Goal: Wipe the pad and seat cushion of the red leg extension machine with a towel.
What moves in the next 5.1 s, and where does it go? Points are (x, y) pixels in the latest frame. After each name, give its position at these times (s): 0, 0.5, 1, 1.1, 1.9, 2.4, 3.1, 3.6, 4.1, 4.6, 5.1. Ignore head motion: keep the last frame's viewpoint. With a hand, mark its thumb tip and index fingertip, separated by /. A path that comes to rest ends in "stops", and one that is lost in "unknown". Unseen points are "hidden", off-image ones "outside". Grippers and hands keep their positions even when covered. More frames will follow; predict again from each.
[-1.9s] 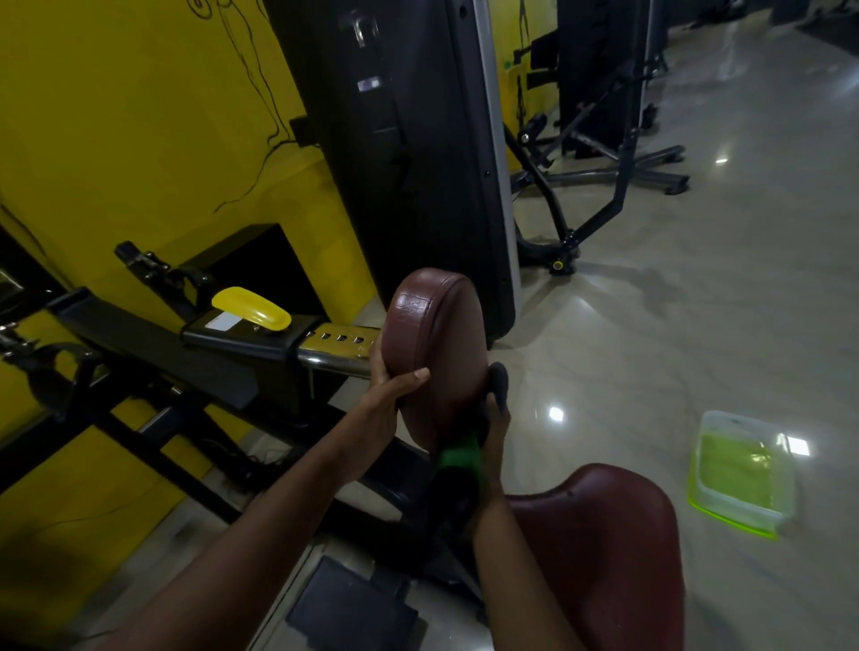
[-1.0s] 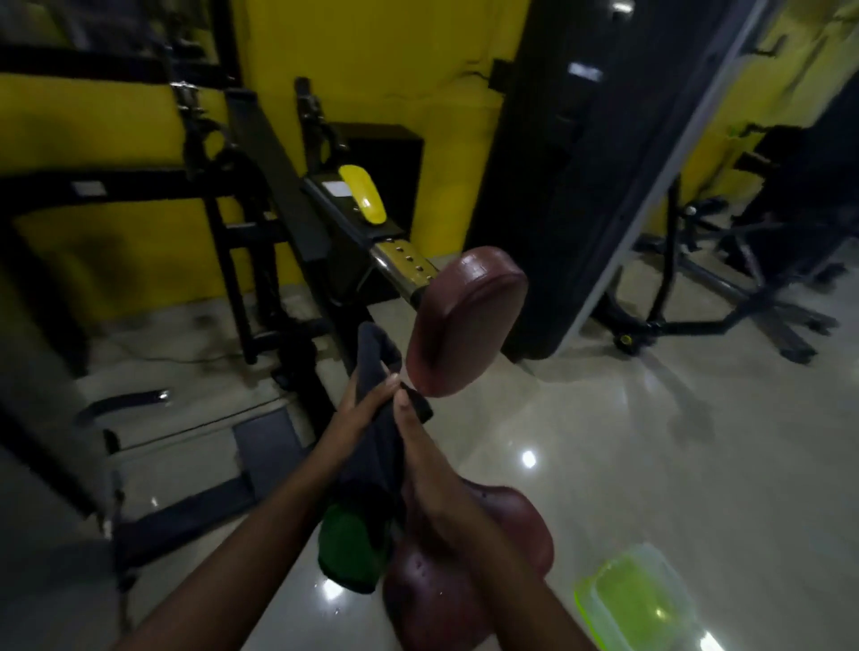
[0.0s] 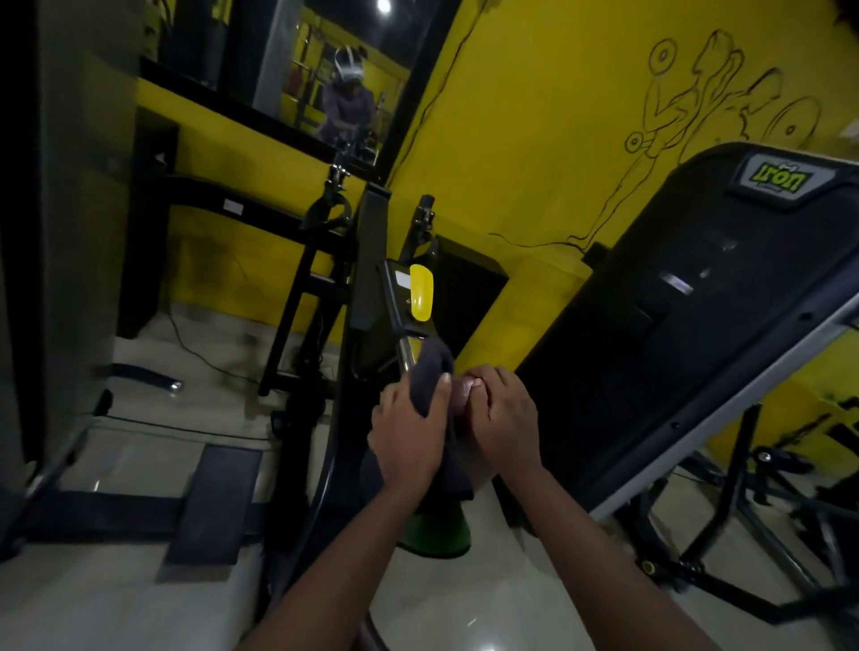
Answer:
dark gray and green towel: (432, 456) (393, 479) (386, 487) (395, 475) outside outside outside outside outside outside outside
left hand: (451, 376)/(426, 370) (390, 406)/(384, 407) (383, 411)/(375, 415) (393, 399)/(385, 401) (359, 535)/(388, 575) outside outside outside outside outside outside
right hand: (476, 378)/(469, 378) (475, 376)/(468, 375) (478, 378)/(468, 374) (478, 378)/(468, 374) (332, 587)/(361, 533) outside outside outside (327, 631)/(340, 590) outside (352, 614)/(372, 580)

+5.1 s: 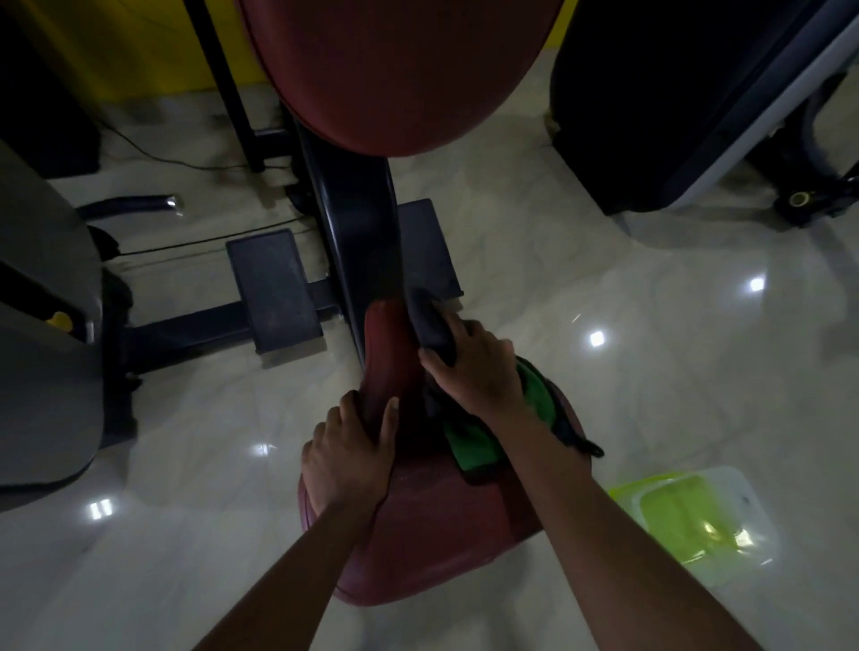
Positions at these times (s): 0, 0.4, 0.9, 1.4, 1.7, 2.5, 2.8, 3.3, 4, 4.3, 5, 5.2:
dark gray and green towel: (483, 392) (503, 400) (560, 457) (466, 544) (445, 544) (370, 502) (396, 420) (403, 375) (436, 448) (402, 564) hidden hidden
left hand: (395, 405)/(361, 401) (396, 404)/(363, 401) (396, 398)/(359, 400) (382, 404)/(354, 389) (376, 418)/(373, 395) (272, 461)/(326, 461) (287, 445)/(316, 455) (291, 449)/(313, 461) (294, 447)/(316, 462) (300, 483)/(298, 487) outside outside
right hand: (419, 340)/(435, 298) (453, 365)/(464, 319) (549, 400)/(577, 375) (475, 510)/(536, 530) (475, 502)/(537, 526) (301, 494)/(311, 446) (337, 429)/(342, 397) (350, 405)/(346, 376) (383, 456)/(396, 406) (385, 535)/(377, 472) unknown

